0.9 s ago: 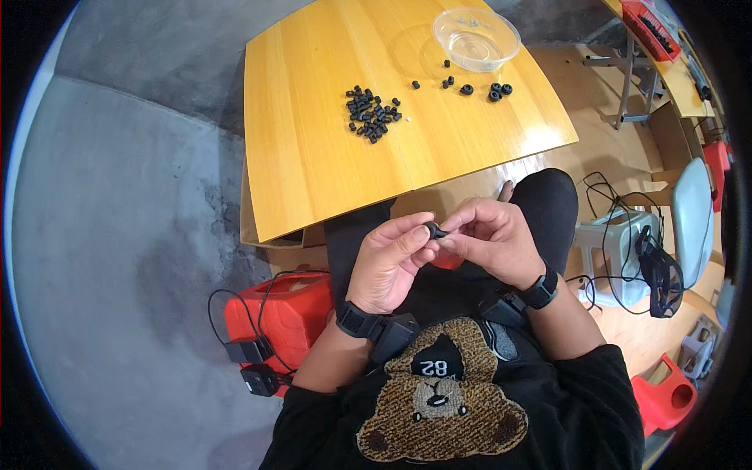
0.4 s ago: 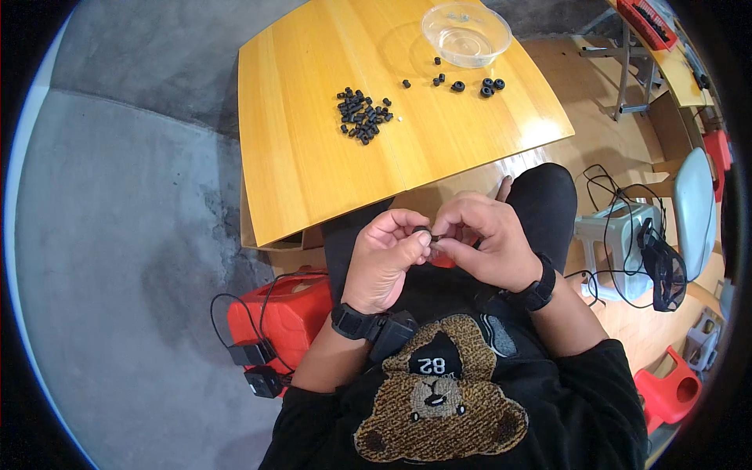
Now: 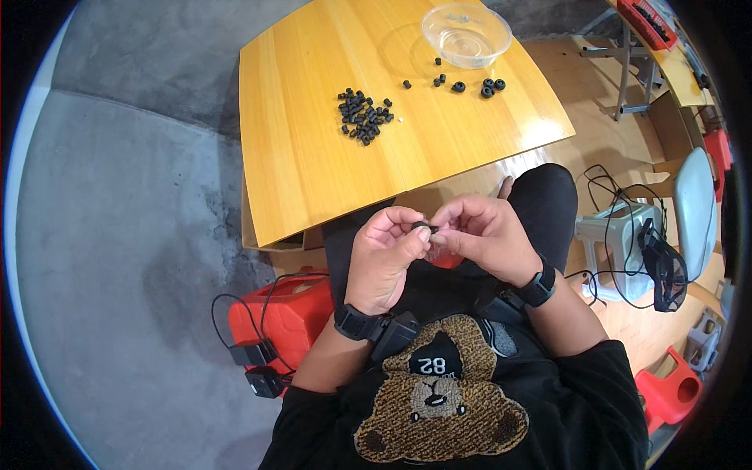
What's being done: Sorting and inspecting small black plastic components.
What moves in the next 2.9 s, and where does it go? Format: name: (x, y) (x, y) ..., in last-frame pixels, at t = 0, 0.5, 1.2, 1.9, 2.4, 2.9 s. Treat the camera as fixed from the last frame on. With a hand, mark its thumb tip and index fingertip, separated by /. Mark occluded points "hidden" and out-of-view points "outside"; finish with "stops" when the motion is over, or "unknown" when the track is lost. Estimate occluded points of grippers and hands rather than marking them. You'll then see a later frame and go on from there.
small black plastic component: (424, 228) (428, 227) (427, 232) (438, 263) (433, 269) (434, 268)
left hand: (423, 232)/(417, 216) (411, 228)/(420, 211) (419, 231)/(421, 211) (428, 256)/(415, 229) (428, 272)/(427, 236) (428, 269)/(427, 235)
right hand: (439, 238)/(435, 226) (442, 238)/(442, 228) (444, 243)/(448, 230) (448, 278)/(421, 251) (433, 293)/(417, 275) (435, 289)/(417, 262)

